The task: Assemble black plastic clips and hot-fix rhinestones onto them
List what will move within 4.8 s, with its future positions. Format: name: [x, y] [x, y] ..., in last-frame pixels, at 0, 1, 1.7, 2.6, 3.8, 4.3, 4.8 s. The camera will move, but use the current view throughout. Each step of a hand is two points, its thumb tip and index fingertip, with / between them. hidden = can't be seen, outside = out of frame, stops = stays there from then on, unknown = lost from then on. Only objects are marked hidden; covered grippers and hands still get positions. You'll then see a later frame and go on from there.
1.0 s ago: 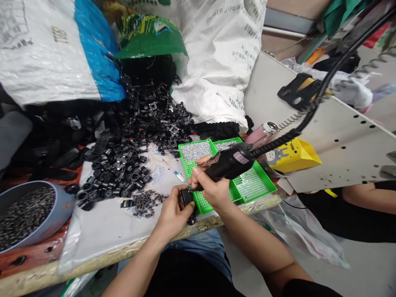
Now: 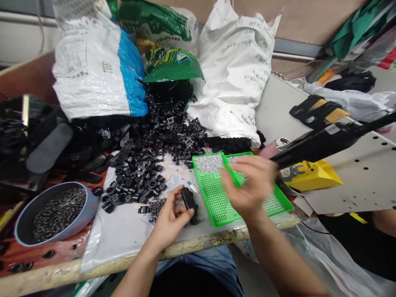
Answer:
black electric screwdriver: [319, 144] [329, 149] [287, 145] [303, 179] [237, 193] [303, 152] [305, 161]
black plastic clip assembly: [189, 203] [177, 187] [195, 203] [201, 208] [198, 214] [163, 266] hidden
black plastic ring nut: hidden [182, 185] [196, 203] [201, 206] hidden hidden hidden
left hand: [194, 209]/[184, 187] [183, 198]/[171, 173] [203, 209]/[198, 201] [208, 210]/[200, 201] [208, 214]/[202, 209] [157, 272]/[163, 255] unknown
right hand: [222, 169]/[228, 160] [183, 192]/[182, 180] [269, 155]/[316, 131] [266, 172]/[271, 174] [199, 194]/[206, 194] [273, 165]/[307, 154] [163, 157]/[160, 158]

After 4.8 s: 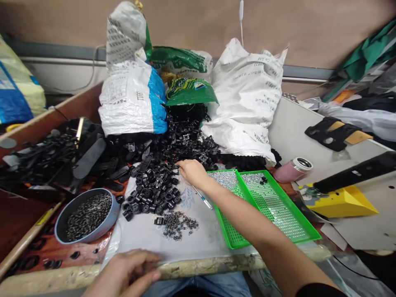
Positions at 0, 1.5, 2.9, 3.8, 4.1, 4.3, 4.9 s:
black plastic clip with knobbed arms: hidden [180, 196] [188, 207] [191, 207] [193, 207] [195, 207] [197, 213]
right hand: [181, 169]/[178, 169] [191, 197]/[192, 211] [198, 198]/[198, 191] [200, 205]/[197, 200] [199, 204]/[202, 197] [199, 204]/[203, 199] [202, 206]/[206, 196]

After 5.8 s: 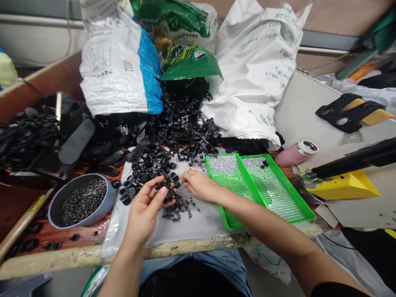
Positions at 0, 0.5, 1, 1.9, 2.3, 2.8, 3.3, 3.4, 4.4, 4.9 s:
black plastic clip with knobbed arms: [168, 188] [180, 187] [181, 189] [197, 180] [218, 184] [210, 192] [206, 197] [206, 197] [203, 195] [200, 196]
black plastic clip slider piece: hidden hidden hidden [189, 174] [196, 193] [199, 202] [198, 192] [199, 191] [199, 186] [197, 189]
left hand: [167, 187]/[163, 178] [178, 188]/[175, 177] [182, 187]/[179, 177] [185, 176]/[186, 170] [194, 184]/[190, 179] [199, 192]/[203, 188] [199, 189]/[199, 175] [199, 189]/[198, 175] [206, 197]/[201, 180] [204, 192]/[196, 184]
right hand: [185, 182]/[182, 185] [188, 191]/[188, 192] [190, 194]/[189, 186] [200, 180]/[196, 179] [213, 178]/[212, 176] [204, 185]/[205, 178] [201, 190]/[205, 184] [202, 189]/[204, 184] [200, 193]/[205, 182] [233, 144]/[228, 143]

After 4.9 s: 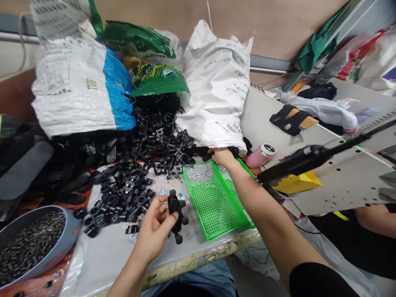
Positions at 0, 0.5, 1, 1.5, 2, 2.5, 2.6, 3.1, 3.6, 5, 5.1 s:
black electric screwdriver: [298, 162] [298, 162] [298, 162] [298, 162] [298, 162] [298, 162] [298, 162] [298, 162] [298, 162] [298, 162] [314, 179]
black plastic clip with knobbed arms: [177, 215] [176, 211] [182, 226] [174, 209] [181, 224] [181, 228] [181, 229] [184, 237] [185, 243] [193, 228] [194, 227]
black oblong cover plate: [209, 154] [203, 153] [179, 224] [172, 204] [179, 221] [179, 224] [180, 224] [182, 234] [183, 239] [191, 227] [193, 225]
left hand: [180, 211]/[173, 202] [178, 207]/[175, 197] [167, 200]/[181, 215] [176, 204]/[173, 196] [170, 218]/[173, 217] [175, 231]/[176, 215] [174, 234]/[177, 216] [174, 247]/[179, 220] [175, 251]/[185, 216] [196, 238]/[190, 213] [200, 236]/[192, 213]
right hand: [209, 155]/[205, 154] [208, 157]/[203, 154] [176, 212]/[174, 220] [181, 218]/[186, 202] [197, 206]/[178, 205] [194, 209]/[178, 208] [193, 211]/[179, 208] [193, 215]/[183, 209] [195, 220]/[188, 213] [294, 182]/[386, 189] [270, 175]/[276, 165]

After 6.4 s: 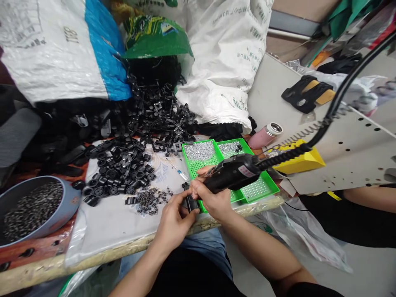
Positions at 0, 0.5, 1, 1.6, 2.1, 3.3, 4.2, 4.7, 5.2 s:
black electric screwdriver: [232, 173] [242, 179] [261, 181] [273, 182] [246, 185] [260, 180] [242, 170] [222, 174] [280, 139]
black plastic clip with knobbed arms: [191, 201] [192, 202] [192, 201] [192, 201] [192, 202] [192, 205] [192, 207] [191, 207] [180, 205]
black oblong cover plate: [191, 201] [192, 202] [191, 197] [191, 198] [191, 199] [191, 201] [190, 202] [190, 204] [179, 202]
left hand: [196, 209]/[193, 192] [196, 209]/[192, 195] [194, 202]/[187, 184] [194, 203]/[188, 186] [195, 204]/[188, 186] [199, 206]/[192, 192] [198, 206]/[193, 195] [196, 207]/[192, 197] [185, 209]/[175, 188]
right hand: [191, 182]/[198, 176] [198, 188]/[206, 175] [223, 181]/[230, 177] [226, 181]/[234, 175] [204, 193]/[210, 183] [225, 182]/[230, 179] [200, 177]/[207, 168] [185, 183]/[194, 183] [247, 152]/[287, 136]

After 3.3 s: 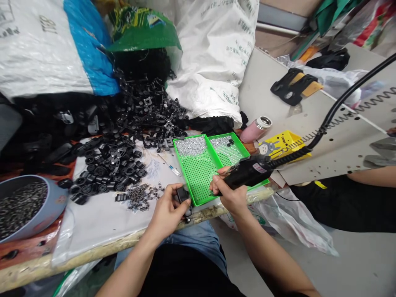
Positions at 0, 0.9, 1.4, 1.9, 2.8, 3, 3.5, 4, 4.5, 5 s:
black electric screwdriver: [246, 172] [226, 161] [209, 166] [264, 130] [285, 131] [285, 131] [285, 131] [281, 147] [277, 154] hidden
black plastic clip with knobbed arms: [184, 200] [183, 202] [182, 203] [170, 200] [129, 178] [130, 178] [148, 179] [178, 191] [178, 191] [181, 193]
black oblong cover plate: [183, 196] [182, 198] [182, 199] [169, 197] [126, 177] [127, 176] hidden hidden hidden hidden
black plastic ring nut: hidden hidden hidden hidden [135, 176] [138, 176] [153, 179] [179, 189] [179, 190] [182, 191]
left hand: [190, 201]/[183, 187] [189, 201]/[184, 190] [187, 202]/[184, 193] [175, 204]/[165, 184] [138, 190]/[119, 166] [139, 190]/[120, 166] [155, 189]/[156, 177] [185, 194]/[179, 184] [185, 193]/[178, 184] [186, 197]/[181, 185]
right hand: [214, 176]/[220, 173] [187, 170]/[195, 162] [174, 177]/[183, 177] [233, 145]/[270, 126] [138, 183]/[136, 180] [140, 183]/[138, 166] [152, 186]/[153, 178] [250, 147]/[259, 140] [251, 151]/[254, 152] unknown

